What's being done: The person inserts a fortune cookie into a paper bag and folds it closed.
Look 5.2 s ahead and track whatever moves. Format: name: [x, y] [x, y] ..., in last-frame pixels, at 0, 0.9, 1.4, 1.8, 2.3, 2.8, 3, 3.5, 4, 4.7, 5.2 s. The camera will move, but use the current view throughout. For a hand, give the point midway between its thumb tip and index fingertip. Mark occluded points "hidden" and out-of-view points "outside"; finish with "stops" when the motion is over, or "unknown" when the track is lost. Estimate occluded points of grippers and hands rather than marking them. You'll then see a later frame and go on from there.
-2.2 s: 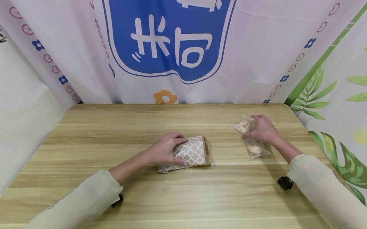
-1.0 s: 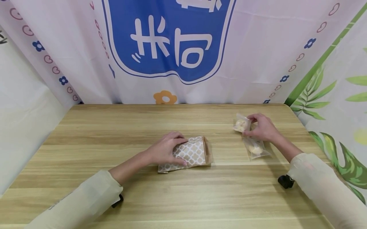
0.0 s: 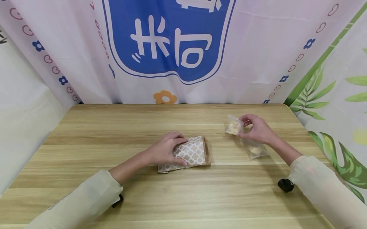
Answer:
wrapped fortune cookie: [234, 126] [230, 130] [227, 133] [224, 137] [219, 144] [215, 148] [215, 148] [213, 149] [211, 150] stops
right hand: [234, 128] [229, 132] [226, 135] [222, 139] [218, 144] [215, 147] [214, 147] [211, 147] [208, 147] [207, 147] [202, 150]

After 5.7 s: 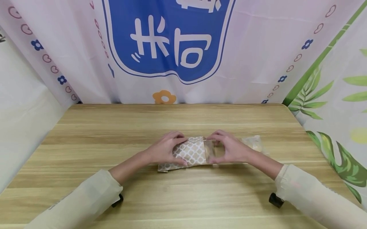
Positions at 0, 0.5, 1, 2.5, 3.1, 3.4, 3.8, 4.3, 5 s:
left hand: [183, 151] [175, 152] stops

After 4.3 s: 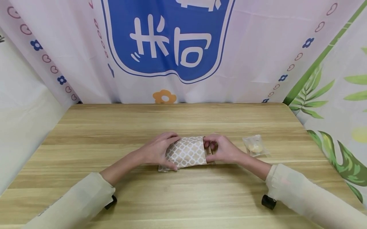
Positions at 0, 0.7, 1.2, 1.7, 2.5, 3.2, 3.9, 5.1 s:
wrapped fortune cookie: [255, 146] [255, 146] [255, 146] [255, 146] [255, 146] [255, 146] [255, 145] [246, 144]
right hand: [199, 150] [199, 149] [202, 148] [211, 145] [226, 136] [241, 137] [247, 143] [241, 143]

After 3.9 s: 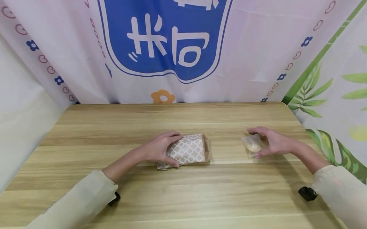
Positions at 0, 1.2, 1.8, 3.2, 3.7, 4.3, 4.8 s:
wrapped fortune cookie: [253, 145] [245, 144] [240, 144] [231, 145] [227, 147] [221, 147] [217, 147]
right hand: [246, 143] [240, 143] [234, 143] [226, 144] [222, 145] [217, 146] [212, 146]

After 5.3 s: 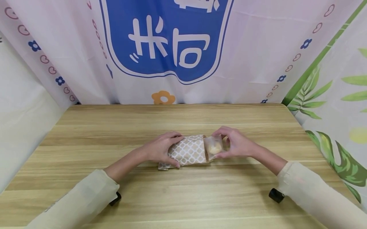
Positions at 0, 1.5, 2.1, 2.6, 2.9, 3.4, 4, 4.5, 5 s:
wrapped fortune cookie: [214, 148] [212, 148] [210, 148] [209, 147] [208, 146] stops

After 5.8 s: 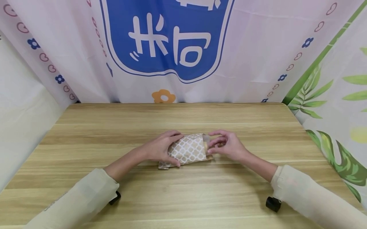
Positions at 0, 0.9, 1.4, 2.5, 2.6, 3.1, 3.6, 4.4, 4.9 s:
right hand: [204, 143] [201, 144] [200, 143] [198, 143] [198, 143] [199, 143] [207, 138] [214, 140] [209, 142]

